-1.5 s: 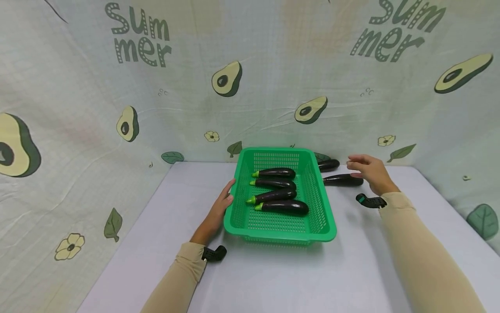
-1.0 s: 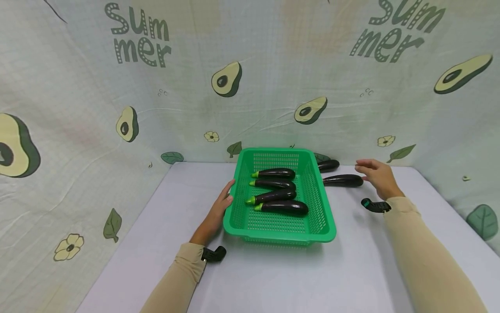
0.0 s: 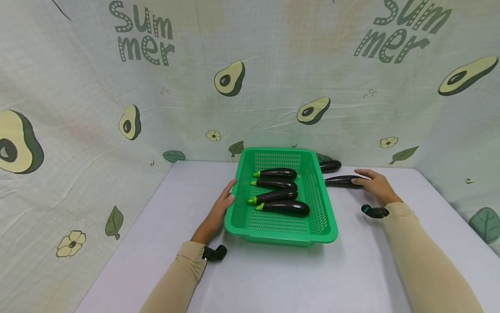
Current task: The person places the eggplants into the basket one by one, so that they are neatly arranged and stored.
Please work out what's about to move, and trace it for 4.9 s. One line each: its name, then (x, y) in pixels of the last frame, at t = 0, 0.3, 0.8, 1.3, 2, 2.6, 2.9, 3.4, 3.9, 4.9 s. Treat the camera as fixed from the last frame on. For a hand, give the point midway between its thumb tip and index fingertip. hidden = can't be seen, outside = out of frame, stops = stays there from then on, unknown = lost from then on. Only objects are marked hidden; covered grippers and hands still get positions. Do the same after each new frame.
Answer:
dark purple eggplant: (344, 182) (345, 181) (346, 181) (346, 180) (348, 175) (345, 173) (344, 173) (343, 170) (340, 168) (331, 163)
right hand: (358, 175) (355, 178) (355, 180) (356, 180) (360, 177) (360, 177) (359, 178) (356, 175) (353, 173) (345, 169)

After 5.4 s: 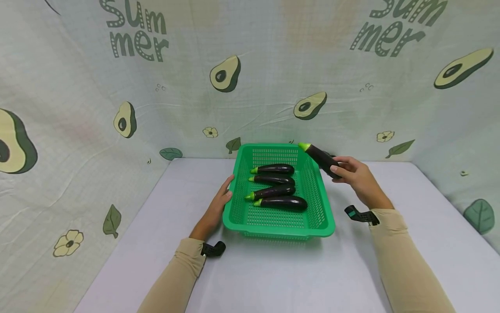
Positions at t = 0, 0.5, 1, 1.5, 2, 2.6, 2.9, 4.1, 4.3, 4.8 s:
dark purple eggplant: (321, 159) (315, 160) (306, 162) (294, 170) (281, 180) (276, 195) (276, 198) (272, 203) stops
right hand: (335, 165) (331, 166) (321, 168) (309, 174) (295, 183) (289, 195) (289, 197) (284, 201) stops

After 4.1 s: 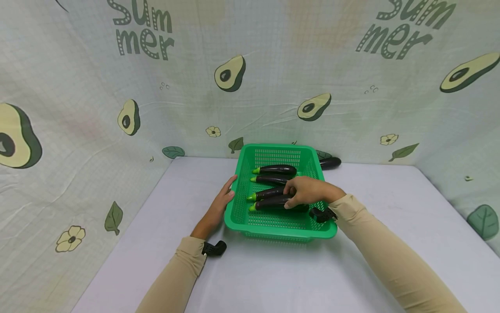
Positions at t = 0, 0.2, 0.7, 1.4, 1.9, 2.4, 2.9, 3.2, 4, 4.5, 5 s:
dark purple eggplant: (274, 203) (274, 205) (274, 207) (275, 211) (281, 219) stops
right hand: (286, 202) (287, 204) (286, 205) (288, 207) (288, 197) (308, 167) (334, 156) (337, 158) (342, 161) (340, 162) (338, 163)

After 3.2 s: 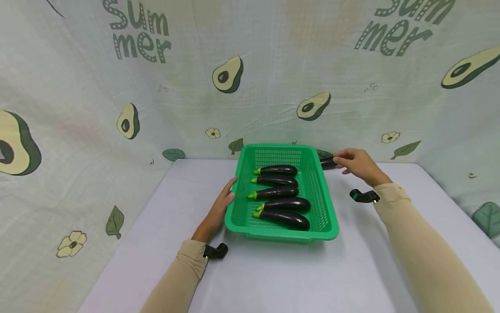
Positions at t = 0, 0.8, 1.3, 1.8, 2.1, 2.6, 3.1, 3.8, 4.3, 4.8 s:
right hand: (338, 158) (343, 160) (341, 162) (339, 162) (338, 161) (337, 163) (340, 164) (345, 166) (351, 168) (353, 172)

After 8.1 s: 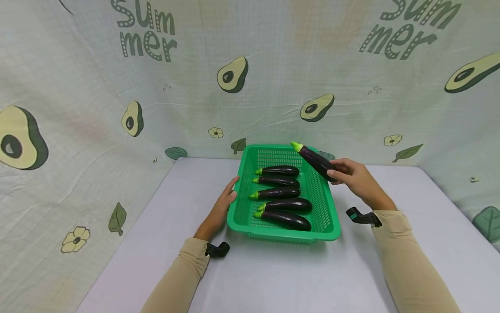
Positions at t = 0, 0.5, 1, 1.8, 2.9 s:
dark purple eggplant: (316, 161) (305, 168) (292, 180) (283, 193) (280, 208)
right hand: (332, 169) (321, 172) (309, 183) (301, 194) (296, 207)

